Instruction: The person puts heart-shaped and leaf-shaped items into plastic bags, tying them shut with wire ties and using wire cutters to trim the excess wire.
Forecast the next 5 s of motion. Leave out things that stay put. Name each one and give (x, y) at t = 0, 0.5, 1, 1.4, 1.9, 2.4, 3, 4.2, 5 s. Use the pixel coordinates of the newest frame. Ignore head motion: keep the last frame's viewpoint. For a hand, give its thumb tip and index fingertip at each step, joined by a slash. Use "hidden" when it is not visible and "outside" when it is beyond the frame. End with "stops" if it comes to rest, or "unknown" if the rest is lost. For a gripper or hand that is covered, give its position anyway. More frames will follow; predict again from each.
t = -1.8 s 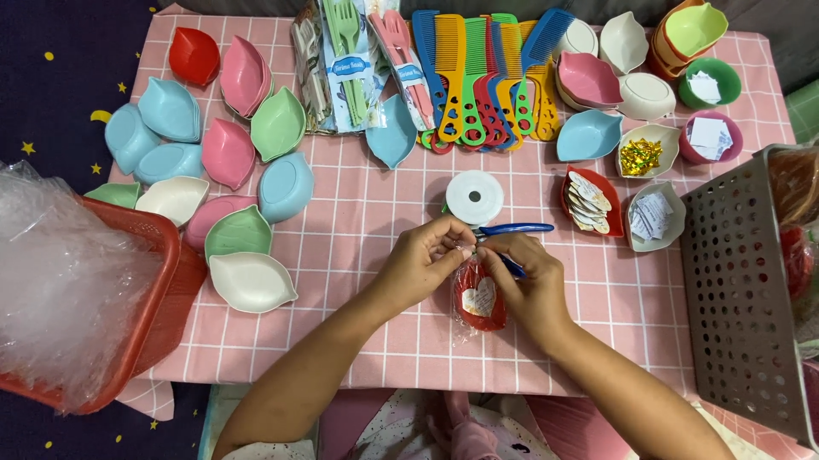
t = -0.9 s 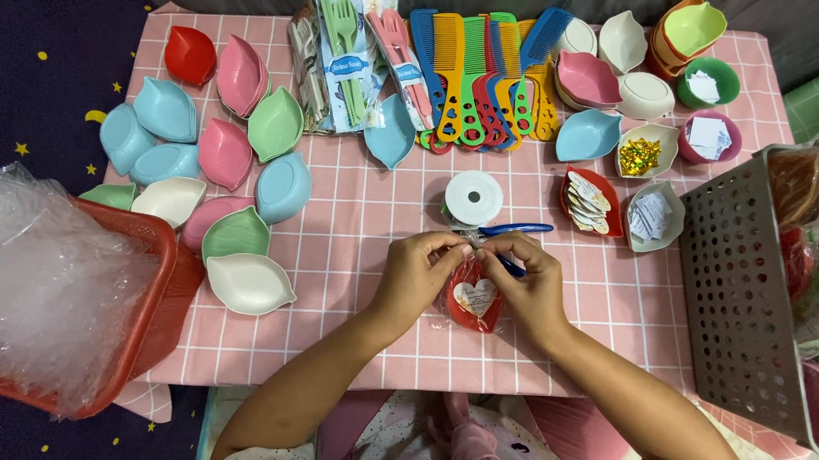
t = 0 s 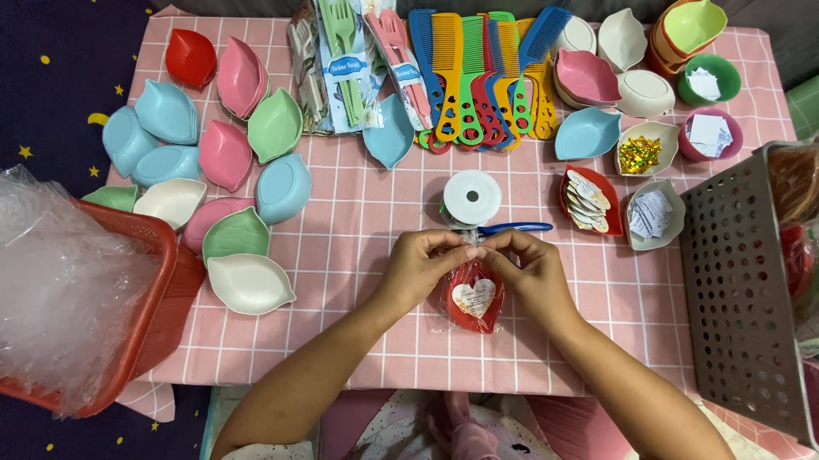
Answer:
bagged red leaf dish with heart tag: (473, 296) (482, 316) (483, 304) (475, 297) (458, 265) (461, 270) (438, 244) (465, 230) (502, 231)
left hand: (481, 249)/(480, 247) (484, 273)/(485, 264) (491, 263)/(496, 260) (489, 252)/(487, 250) (439, 211)/(437, 219) (440, 216)/(436, 221) (385, 192)/(400, 193) (431, 229)/(441, 196) (472, 264)/(487, 229)
right hand: (473, 253)/(473, 250) (473, 253)/(487, 249) (492, 240)/(488, 252) (490, 237)/(482, 236) (476, 235)/(436, 256) (510, 242)/(443, 259) (484, 250)/(462, 242) (504, 247)/(485, 234) (578, 210)/(566, 196)

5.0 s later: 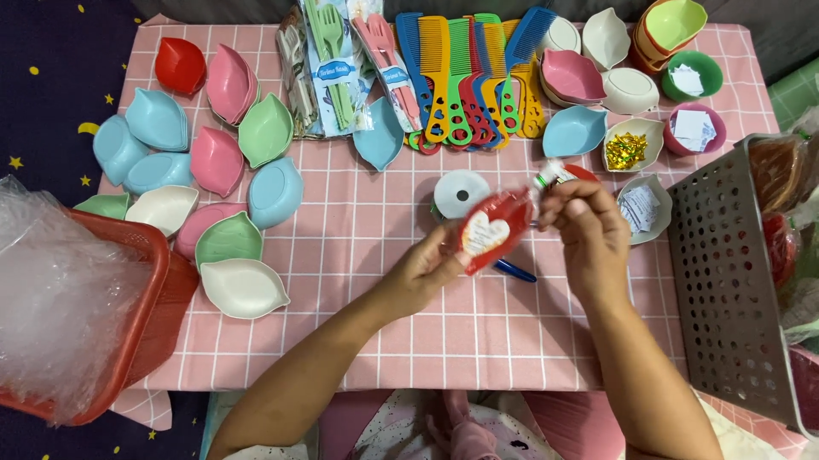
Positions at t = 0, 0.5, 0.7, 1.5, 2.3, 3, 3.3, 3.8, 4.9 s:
bagged red leaf dish with heart tag: (493, 229) (472, 277) (452, 291) (453, 286) (464, 285) (476, 259) (461, 261) (449, 249) (780, 313)
left hand: (464, 261)/(478, 226) (477, 283)/(482, 252) (475, 273)/(480, 257) (472, 270)/(475, 247) (477, 258)/(481, 256) (441, 224)/(449, 264) (442, 208)/(481, 228) (430, 237)/(455, 220) (427, 228)/(453, 244)
right hand: (567, 206)/(555, 192) (515, 239)/(513, 231) (483, 255)/(485, 247) (483, 246)/(482, 245) (491, 248)/(491, 248) (538, 205)/(534, 201) (512, 200)/(509, 198) (475, 232)/(497, 180) (697, 362)/outside

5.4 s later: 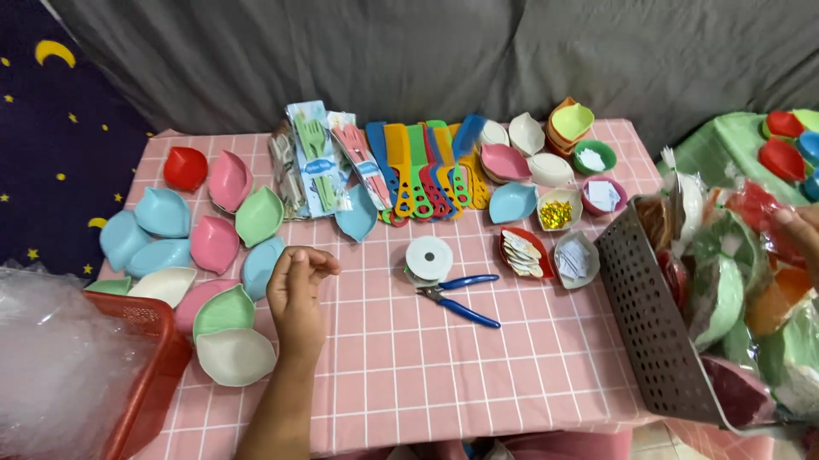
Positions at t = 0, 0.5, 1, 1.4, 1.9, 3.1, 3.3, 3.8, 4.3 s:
bagged red leaf dish with heart tag: (700, 283) (740, 201) stops
clear plastic bag: hidden hidden hidden hidden hidden (56, 382) (54, 386) (155, 372) (391, 318)
left hand: (298, 253)/(321, 263) (295, 250)/(317, 260) (304, 257)/(324, 262) (197, 335)/(189, 326) (138, 408)/(72, 430) (33, 422)/(56, 425) (27, 430)/(31, 423) (113, 406)/(129, 398) (375, 268)/(370, 269)

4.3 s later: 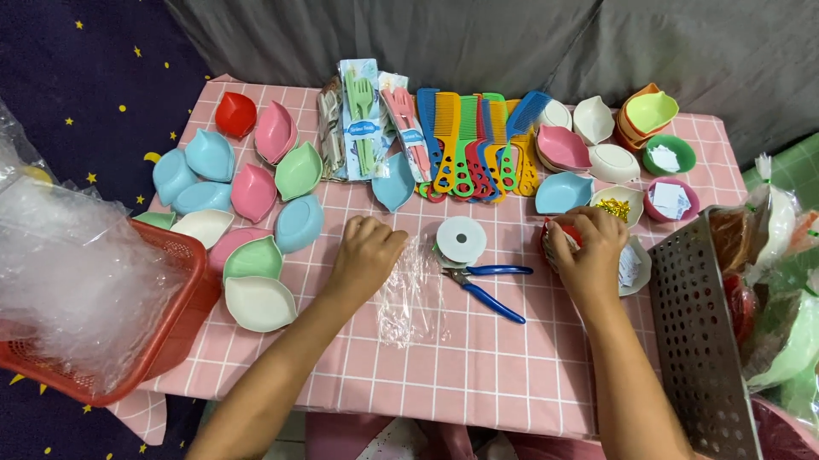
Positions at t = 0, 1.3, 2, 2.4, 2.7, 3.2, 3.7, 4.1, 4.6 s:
clear plastic bag: (412, 294) (421, 305) (461, 281) (471, 273) (436, 276) (466, 226) (488, 199) (514, 190) (517, 196)
lime green leaf dish: (651, 111) (652, 112) (632, 106) (535, 143) (503, 186) (469, 229) (483, 208) (494, 214) (499, 223)
left hand: (405, 241)/(400, 242) (394, 269)/(403, 268) (450, 249)/(459, 252) (474, 238)/(487, 244) (467, 210)/(477, 206) (474, 179)/(480, 178) (491, 228)/(478, 137) (493, 216)/(499, 182) (497, 221)/(503, 190)
right hand: (552, 223)/(556, 225) (680, 140)/(681, 132) (657, 95)/(653, 92) (579, 144)/(585, 95) (534, 155)/(521, 137) (495, 178)/(493, 164) (542, 163)/(551, 161) (576, 186)/(577, 190) (556, 244)/(563, 228)

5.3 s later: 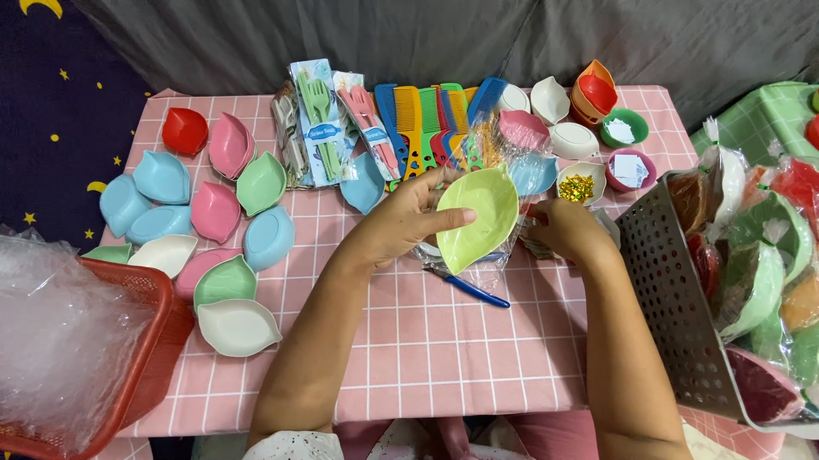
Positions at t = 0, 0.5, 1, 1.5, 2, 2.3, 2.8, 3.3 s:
clear plastic bag: (489, 195) (487, 197) (485, 200) (478, 206) (482, 212) (483, 216) (479, 173) (455, 212)
lime green leaf dish: (477, 217) (477, 219) (478, 221) (475, 221) (476, 231) (482, 229) (475, 190) (455, 227)
white heart-shaped paper tag: hidden hidden (582, 109) (505, 158) (496, 197) (483, 230) (471, 198) (454, 236)
left hand: (474, 216)/(474, 182) (472, 216)/(472, 183) (464, 185)/(474, 180) (451, 183)/(472, 191) (455, 181)/(471, 192) (462, 185)/(478, 194) (450, 168)/(465, 156) (448, 165)/(457, 165)
right hand: (527, 233)/(530, 218) (526, 233)/(532, 215) (600, 103)/(613, 100) (519, 146)/(518, 135) (520, 163)/(518, 185) (501, 178)/(493, 176) (500, 161)/(503, 142) (463, 182)/(461, 163)

